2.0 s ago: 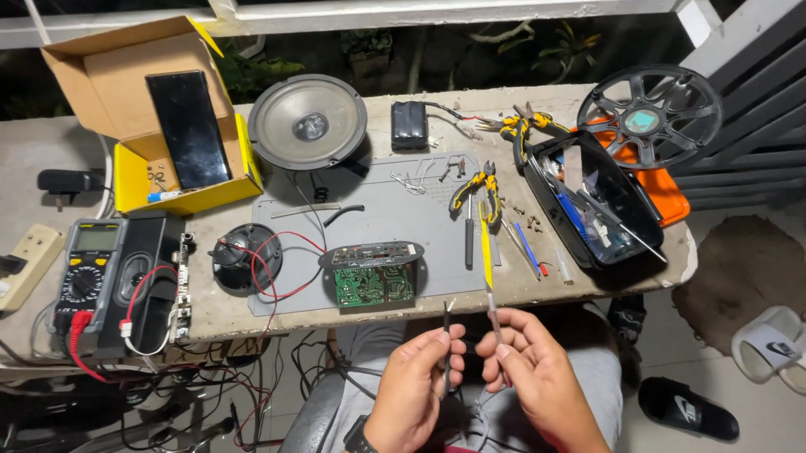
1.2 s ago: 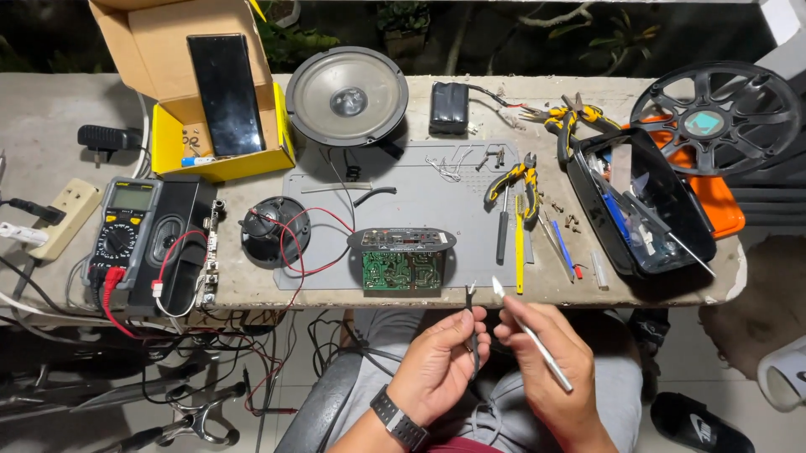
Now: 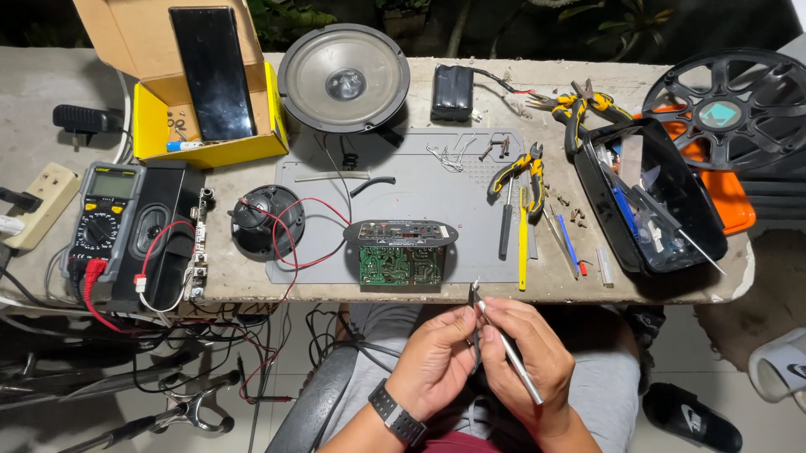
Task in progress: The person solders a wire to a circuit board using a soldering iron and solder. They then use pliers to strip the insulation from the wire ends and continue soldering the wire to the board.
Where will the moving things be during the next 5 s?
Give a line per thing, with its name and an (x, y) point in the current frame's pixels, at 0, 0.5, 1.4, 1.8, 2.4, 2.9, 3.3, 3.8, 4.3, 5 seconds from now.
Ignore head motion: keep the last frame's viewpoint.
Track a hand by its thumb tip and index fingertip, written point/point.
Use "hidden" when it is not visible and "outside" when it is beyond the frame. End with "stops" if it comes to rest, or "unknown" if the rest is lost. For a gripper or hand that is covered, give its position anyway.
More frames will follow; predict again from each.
silver craft knife: (513, 356) (506, 352) (505, 349) (509, 346) (509, 343) (512, 343) (508, 340) (514, 335) (529, 336) (541, 333)
black power cord: (475, 325) (474, 322) (475, 320) (474, 319) (476, 320) (475, 318) (476, 318) (474, 306) stops
right hand: (493, 326)/(487, 312) (487, 320)/(482, 310) (487, 320)/(481, 315) (490, 317)/(482, 310) (490, 314)/(483, 304) (494, 316)/(484, 307) (491, 311)/(482, 302) (494, 310)/(483, 301) (504, 312)/(494, 301) (510, 316)/(502, 305)

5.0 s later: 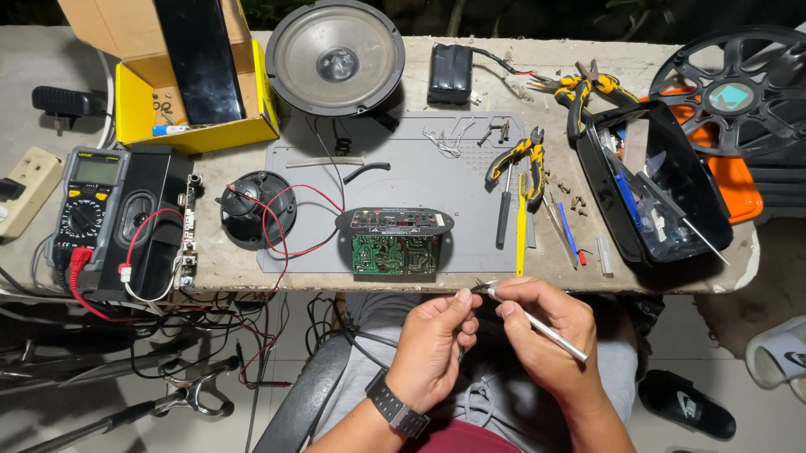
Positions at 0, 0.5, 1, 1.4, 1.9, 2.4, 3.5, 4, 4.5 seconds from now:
silver craft knife: (538, 325) (539, 322) (526, 330) (511, 338) (516, 335) (515, 338) (524, 337) stops
right hand: (507, 307)/(499, 296) (506, 306)/(496, 296) (499, 307)/(494, 296) stops

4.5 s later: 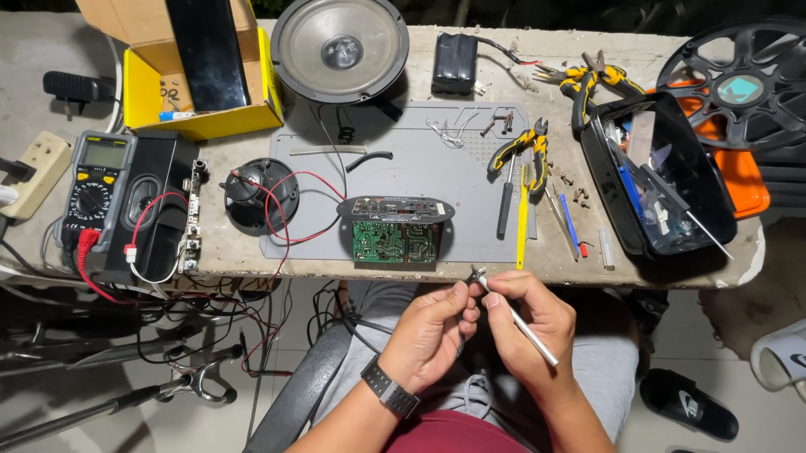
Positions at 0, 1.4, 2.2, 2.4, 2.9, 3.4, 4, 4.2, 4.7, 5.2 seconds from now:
silver craft knife: (520, 322) (517, 329) (504, 334) (499, 337) (512, 335) (546, 334) (563, 335) (558, 331) (553, 335) (549, 333)
black power cord: (471, 281) (469, 282) (471, 283) (470, 284) (472, 282) (502, 268) (508, 275) (505, 271) stops
left hand: (466, 285)/(478, 290) (464, 286)/(471, 292) (468, 289)/(472, 295) (468, 287)/(471, 296) (471, 298)/(478, 278) (493, 275)/(497, 271) (503, 283)/(506, 282) (504, 282)/(503, 277) stops
right hand: (493, 295)/(489, 290) (492, 303)/(486, 296) (484, 302)/(479, 302) (482, 305)/(478, 301) (488, 301)/(486, 291) (521, 299)/(519, 284) (530, 302)/(528, 288) (527, 300)/(526, 283) stops

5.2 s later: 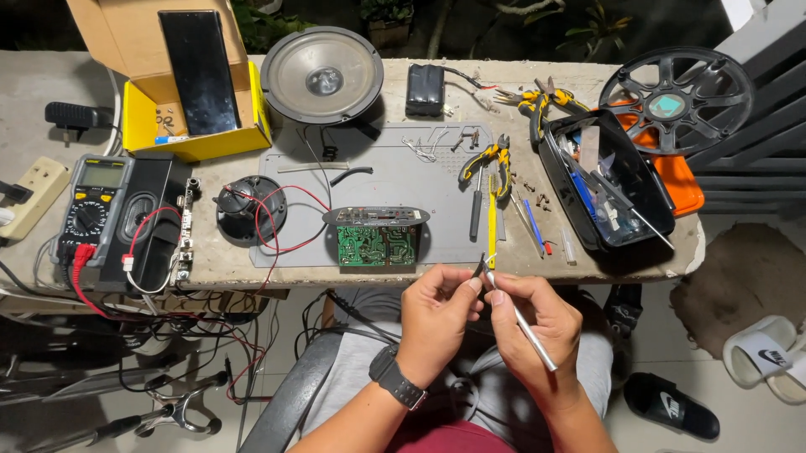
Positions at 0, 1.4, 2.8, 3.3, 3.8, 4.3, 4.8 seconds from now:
silver craft knife: (521, 323) (539, 318) (513, 313) (515, 324) (520, 324) (517, 325) (492, 322)
black power cord: (479, 271) (482, 282) (448, 273) (459, 279) (462, 283) (463, 288) (446, 278)
left hand: (477, 280)/(476, 282) (473, 290)/(476, 294) (438, 283)/(448, 282) (445, 290)/(454, 289) (447, 294)/(458, 292) (448, 296)/(458, 297) (435, 291)/(443, 290)
right hand: (497, 294)/(496, 279) (505, 297)/(498, 290) (482, 291)/(476, 281) (487, 300)/(481, 292) (488, 303)/(482, 292) (487, 303)/(480, 298) (471, 301)/(472, 283)

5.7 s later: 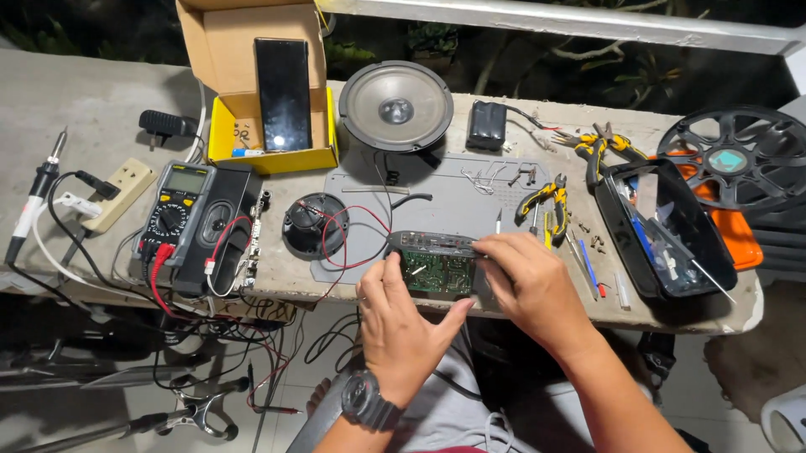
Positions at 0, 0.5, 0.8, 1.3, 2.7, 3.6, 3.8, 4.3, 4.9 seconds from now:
black power cord: (405, 278) (413, 279) (413, 279) (419, 310) (456, 444) (449, 416) (443, 419) (441, 425) (431, 429)
left hand: (468, 300)/(391, 254) (468, 296)/(393, 252) (468, 296)/(394, 252) (433, 335)/(413, 294) (468, 416)/(467, 415) (449, 385)/(452, 376) (453, 387)/(451, 386) (448, 380)/(449, 377) (438, 375)/(430, 382)
right hand: (483, 262)/(478, 248) (487, 268)/(485, 261) (487, 268)/(486, 262) (517, 299)/(517, 282) (470, 402)/(469, 416) (462, 383)/(458, 385) (460, 386)/(454, 380) (449, 398)/(452, 391) (442, 408)/(432, 402)

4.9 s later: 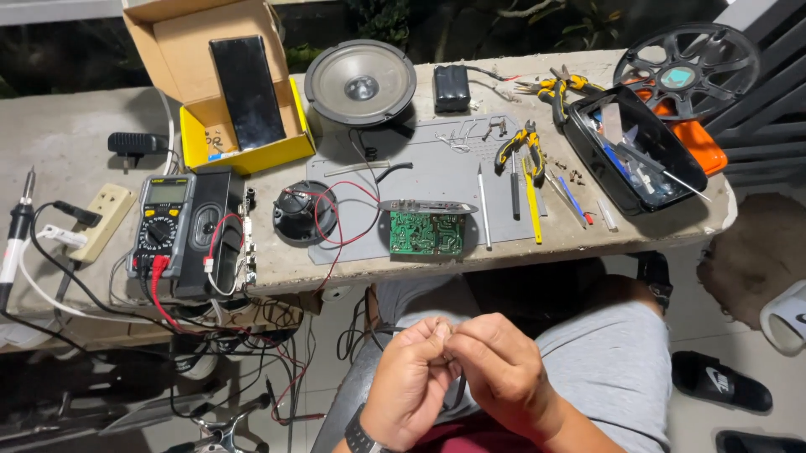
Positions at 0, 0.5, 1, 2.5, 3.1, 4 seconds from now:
black power cord: (455, 375) (458, 346) (462, 321) (452, 278) (448, 277) (448, 293)
left hand: (451, 329)/(445, 336) (454, 325)/(447, 330) (456, 296)/(447, 296) (439, 271)/(440, 274) (438, 275)/(436, 275) (436, 281)/(443, 271)
right hand: (460, 345)/(449, 344) (464, 343)/(457, 333) (468, 293)/(467, 294) (462, 282)/(457, 273) (462, 278)/(452, 263) (466, 307)/(461, 294)

